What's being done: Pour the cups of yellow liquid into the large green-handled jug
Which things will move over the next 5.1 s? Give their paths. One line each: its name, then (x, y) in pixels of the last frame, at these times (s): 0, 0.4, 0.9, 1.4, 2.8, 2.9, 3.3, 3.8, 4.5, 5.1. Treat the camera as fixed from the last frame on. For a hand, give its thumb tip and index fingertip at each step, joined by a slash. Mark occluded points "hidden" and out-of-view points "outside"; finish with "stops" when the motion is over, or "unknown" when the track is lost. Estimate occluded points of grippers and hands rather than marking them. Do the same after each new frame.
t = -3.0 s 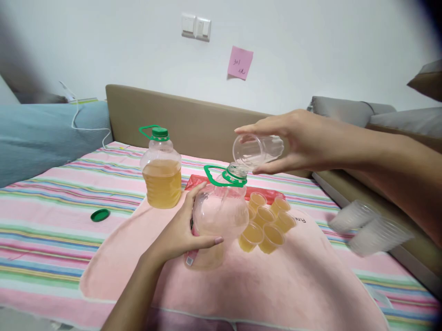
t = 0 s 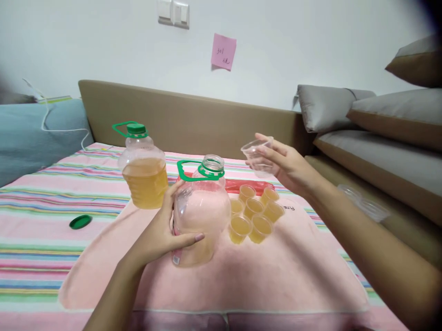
clear plastic cup: (260, 158) (301, 189) (293, 185) (291, 183) (284, 185) (285, 184) (284, 185) (283, 185) (284, 185) (291, 182)
left hand: (203, 233)/(183, 181) (200, 231)/(183, 183) (196, 230)/(180, 184) (196, 231)/(178, 181) (198, 233)/(179, 183) (199, 234)/(180, 183) (197, 232)/(179, 183) (198, 232)/(178, 183) (198, 233)/(178, 181) (196, 234)/(174, 181)
right hand: (255, 149)/(251, 137) (297, 187)/(297, 179) (284, 185)/(295, 176) (286, 184)/(294, 171) (281, 184)/(298, 178) (282, 184)/(300, 178) (281, 185)/(296, 178) (279, 185)/(294, 178) (281, 185)/(295, 177) (296, 177)/(301, 178)

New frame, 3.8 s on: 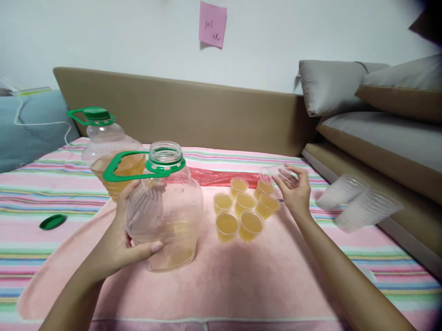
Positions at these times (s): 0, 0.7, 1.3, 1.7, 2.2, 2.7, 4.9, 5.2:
clear plastic cup: (276, 177) (277, 177) (285, 173) (279, 175) (283, 174) (291, 171) hidden (391, 243)
right hand: (272, 178)/(289, 168) (274, 177)/(291, 168) (291, 168)/(298, 169) (274, 175)/(288, 165) (280, 172)/(293, 162) (289, 169)/(303, 162) (339, 226)/(337, 221) (267, 183)/(274, 176)

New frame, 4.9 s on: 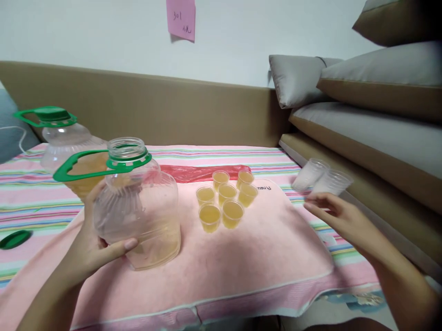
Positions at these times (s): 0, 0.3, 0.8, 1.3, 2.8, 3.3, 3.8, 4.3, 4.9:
clear plastic cup: (244, 179) (244, 179) (243, 180) (245, 179) (275, 219) (276, 219) (276, 219) (275, 219) (274, 193)
left hand: (139, 231)/(119, 183) (139, 232)/(118, 183) (145, 239)/(118, 181) (144, 238)/(118, 180) (145, 231)/(114, 176) (144, 233)/(115, 176) (144, 232)/(121, 180) (145, 229)/(114, 176) (144, 231)/(116, 178)
right hand: (304, 205)/(304, 201) (246, 175)/(253, 168) (239, 181)/(246, 172) (242, 177)/(249, 164) (271, 222)/(271, 203) (269, 221)/(277, 201) (271, 220)/(273, 206) (272, 218)/(276, 204) (270, 192)/(272, 175)

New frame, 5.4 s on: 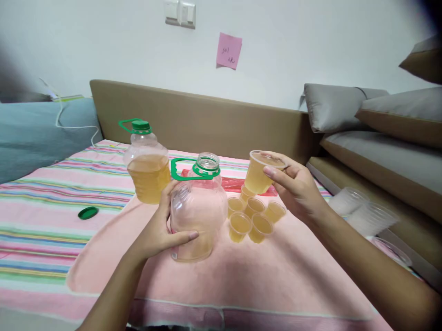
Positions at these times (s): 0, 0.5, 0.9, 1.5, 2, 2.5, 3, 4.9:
clear plastic cup: (262, 173) (237, 165) (236, 166) (235, 165) (234, 162) (232, 159) (232, 155) hidden
right hand: (262, 168)/(260, 155) (233, 162)/(233, 148) (230, 164)/(230, 149) (228, 164)/(228, 148) (226, 165)/(224, 147) (225, 168)/(220, 147) (224, 171)/(220, 149) unknown

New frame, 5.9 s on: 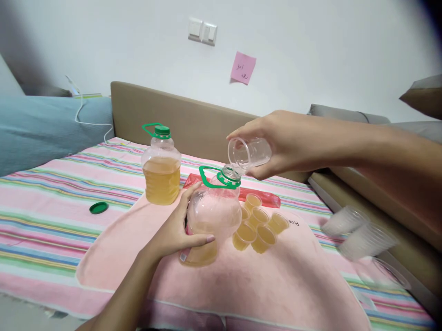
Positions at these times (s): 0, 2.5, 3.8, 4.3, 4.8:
clear plastic cup: (249, 152) (238, 157) hidden (235, 161) (235, 161)
right hand: (242, 181)/(236, 161) (244, 165)/(216, 164) unknown

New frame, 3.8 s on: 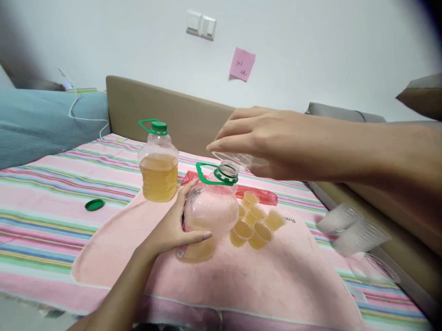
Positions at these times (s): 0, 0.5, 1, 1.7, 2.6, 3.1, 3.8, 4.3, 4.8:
clear plastic cup: hidden (232, 158) (232, 158) (231, 159) (232, 159) (235, 154) (288, 172) (301, 209) (299, 207)

